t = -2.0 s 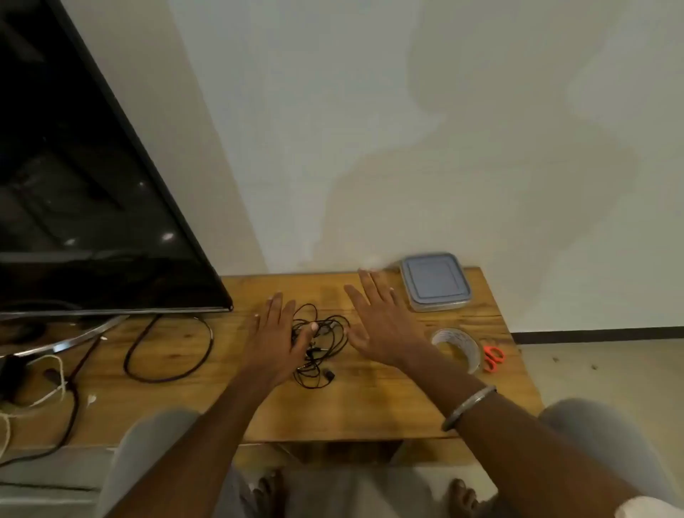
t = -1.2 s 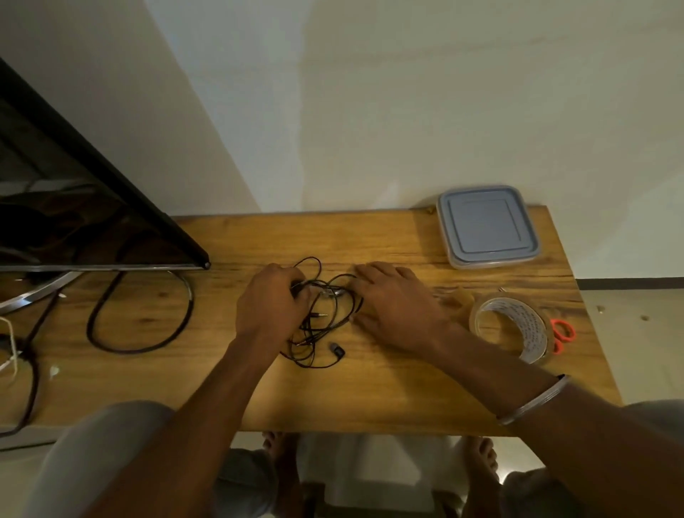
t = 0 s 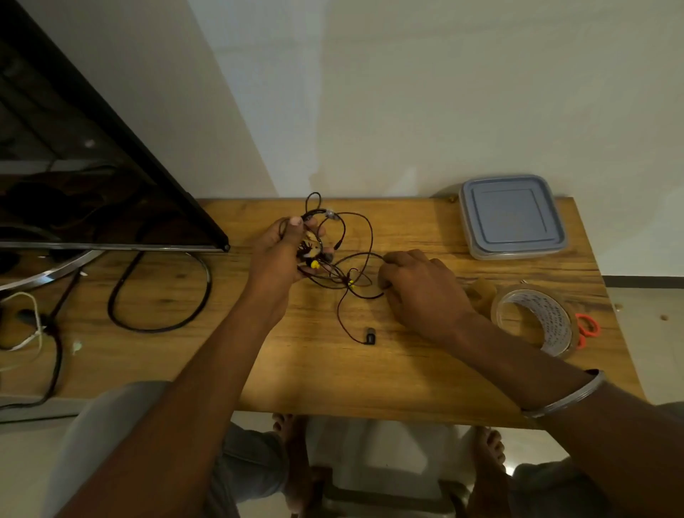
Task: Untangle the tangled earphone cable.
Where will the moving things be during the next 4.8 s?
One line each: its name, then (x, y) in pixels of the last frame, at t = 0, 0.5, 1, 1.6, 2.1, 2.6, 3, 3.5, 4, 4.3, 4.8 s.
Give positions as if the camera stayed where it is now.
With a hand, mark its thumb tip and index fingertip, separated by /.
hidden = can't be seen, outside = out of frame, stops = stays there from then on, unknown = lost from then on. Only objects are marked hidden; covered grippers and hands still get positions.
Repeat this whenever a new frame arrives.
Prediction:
tangled black wired earphones: (336, 262) (333, 280) (341, 277) (353, 271) (353, 260) (349, 247) (342, 247) (349, 266) (349, 259) (365, 270) (336, 251)
left hand: (297, 218)/(317, 224) (313, 250)/(291, 227) (338, 301)/(343, 282) (334, 261)/(340, 264) (343, 252)/(333, 253) (317, 214)/(330, 217) (302, 198)/(315, 212) (344, 217)/(353, 221) (301, 197)/(310, 198) (359, 260)/(366, 234) (292, 209)/(304, 209)
right hand: (389, 286)/(382, 281) (367, 306)/(345, 290) (379, 295)/(358, 280) (380, 285)/(356, 257) (383, 267)/(372, 258) (374, 255)/(368, 229) (377, 267)/(379, 264) (357, 266)/(352, 241) (364, 253)/(367, 248) (372, 245)/(372, 244) (373, 242)/(378, 232)

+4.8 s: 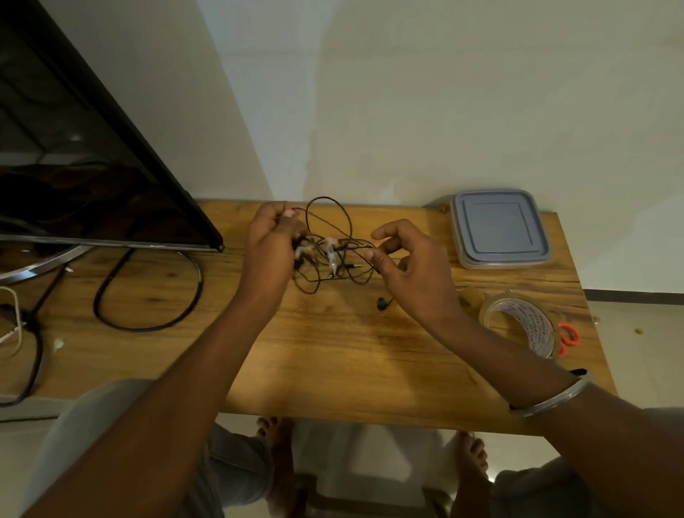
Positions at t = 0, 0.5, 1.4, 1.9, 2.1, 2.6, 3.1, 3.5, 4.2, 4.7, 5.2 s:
tangled black wired earphones: (332, 254) (337, 271) (347, 275) (342, 256) (342, 261) (355, 256) (353, 253) (327, 250) (345, 260) (349, 250) (359, 256)
left hand: (290, 212)/(302, 213) (315, 215)/(317, 227) (355, 236)/(332, 191) (291, 211)/(302, 217) (289, 207)/(291, 192) (366, 265)/(375, 246) (317, 204)/(334, 211) (269, 178)/(283, 170) (309, 207)/(331, 196) (308, 198)/(315, 177) (351, 251)/(363, 232)
right hand: (368, 247)/(373, 237) (404, 233)/(405, 212) (368, 231)/(357, 220) (426, 182)/(412, 189) (439, 182)/(419, 190) (430, 174)/(408, 180) (399, 201)/(399, 195) (352, 267)/(344, 255) (361, 242)/(361, 232) (373, 228)/(368, 236) (381, 231)/(378, 235)

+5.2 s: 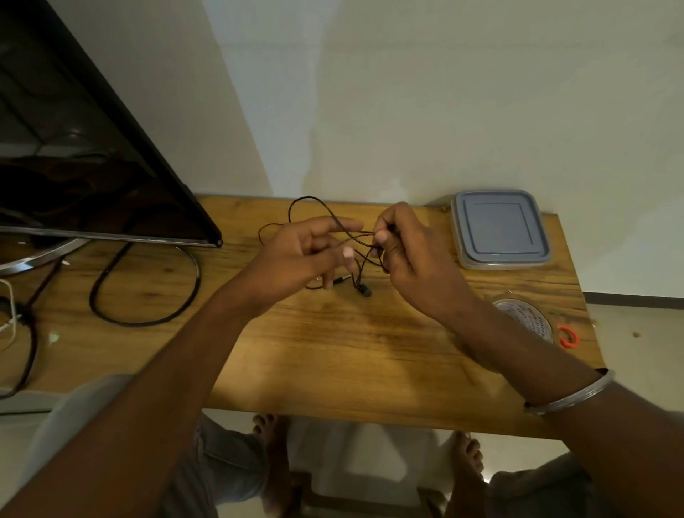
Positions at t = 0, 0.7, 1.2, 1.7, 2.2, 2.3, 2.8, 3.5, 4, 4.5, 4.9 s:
tangled black wired earphones: (358, 254) (327, 247) (328, 260) (326, 254) (342, 260) (348, 259) (339, 253) (337, 259) (338, 260) (352, 255) (332, 264)
left hand: (350, 248)/(362, 230) (256, 177)/(272, 182) (298, 190)/(316, 203) (265, 182)/(284, 187) (346, 225)/(347, 218) (353, 241)/(356, 240) (313, 203)/(330, 221) (331, 205)/(322, 192) (312, 202)/(311, 214) (376, 285)/(367, 299) (288, 181)/(308, 186)
right hand: (380, 229)/(378, 233) (374, 255)/(371, 257) (353, 244)/(352, 219) (369, 232)/(367, 241) (413, 197)/(400, 213) (427, 192)/(413, 206) (408, 212)/(405, 220) (383, 213)/(377, 222) (449, 184)/(444, 184) (438, 180)/(439, 171) (350, 266)/(351, 285)

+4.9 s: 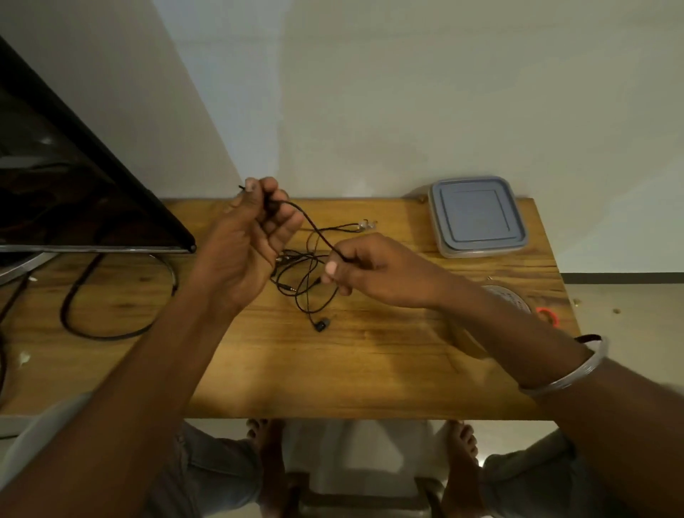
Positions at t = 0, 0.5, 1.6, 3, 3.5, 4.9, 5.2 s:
tangled black wired earphones: (308, 263) (327, 248) (315, 262) (317, 269) (317, 271) (312, 264) (308, 261)
left hand: (256, 180)/(276, 185) (348, 265)/(356, 248) (319, 236)/(289, 191) (324, 230)/(328, 220) (331, 231)/(341, 236) (310, 220)/(315, 216) (292, 210)/(300, 205)
right hand: (327, 263)/(329, 283) (372, 185)/(352, 191) (346, 224)/(345, 223) (337, 236)/(337, 218) (342, 237)/(335, 220) (363, 211)/(357, 210) (403, 192)/(389, 193)

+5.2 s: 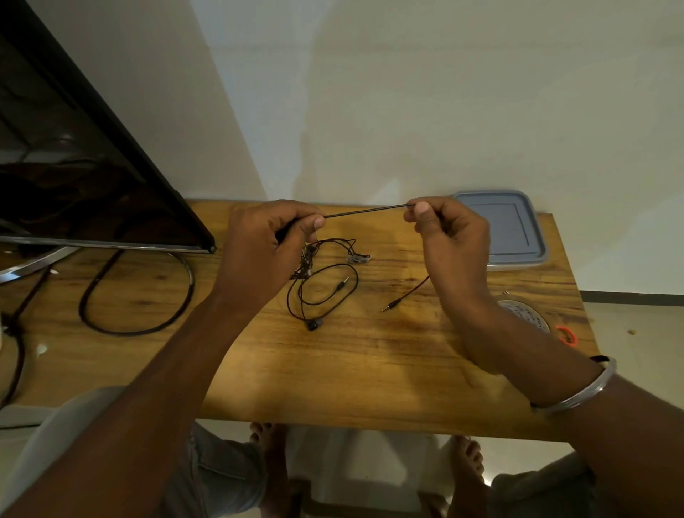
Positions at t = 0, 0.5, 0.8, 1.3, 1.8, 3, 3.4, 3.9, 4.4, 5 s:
tangled black wired earphones: (327, 267) (333, 275) (331, 269) (337, 268) (334, 267) (343, 269) (324, 272) (322, 272) (334, 272) (324, 270)
left hand: (315, 215)/(322, 211) (346, 239)/(353, 237) (322, 223)/(329, 217) (335, 231)/(342, 226) (321, 224)/(328, 216) (341, 233)/(346, 228) (296, 199)/(303, 193) (309, 203)/(315, 197) (344, 228)/(351, 223) (318, 218)/(325, 211)
right hand: (425, 203)/(411, 203) (360, 240)/(357, 233) (405, 208)/(400, 205) (362, 238)/(367, 214) (402, 209)/(398, 209) (362, 240)/(363, 239) (411, 197)/(412, 201) (442, 203)/(451, 171) (368, 230)/(367, 230) (435, 192)/(426, 187)

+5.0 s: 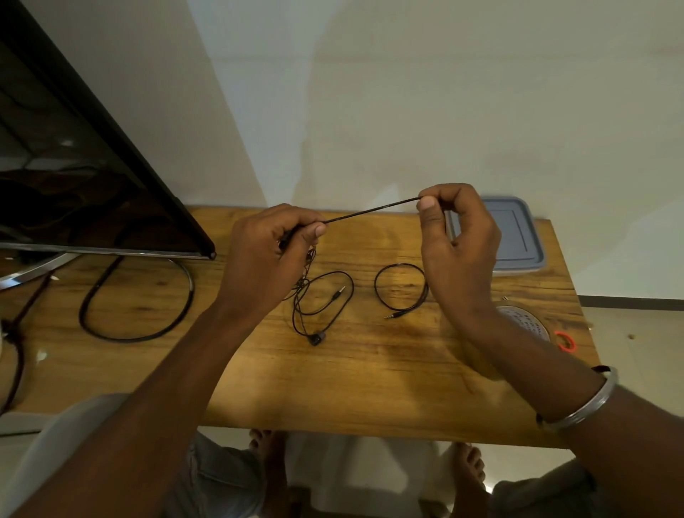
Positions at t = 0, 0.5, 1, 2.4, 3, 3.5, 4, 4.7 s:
tangled black wired earphones: (324, 277) (336, 279) (335, 276) (324, 276) (327, 276) (332, 277) (324, 276) (338, 273)
left hand: (317, 225)/(324, 218) (348, 243)/(355, 241) (342, 239)/(343, 235) (319, 217)/(322, 213) (322, 237)/(333, 224) (347, 248)/(340, 225) (324, 225)/(326, 229) (337, 251)/(337, 255)
right hand: (433, 199)/(424, 194) (362, 243)/(361, 240) (386, 223)/(385, 224) (386, 226)/(383, 228) (397, 216)/(393, 216) (398, 214)/(394, 215) (404, 215)/(400, 215) (419, 206)/(416, 206)

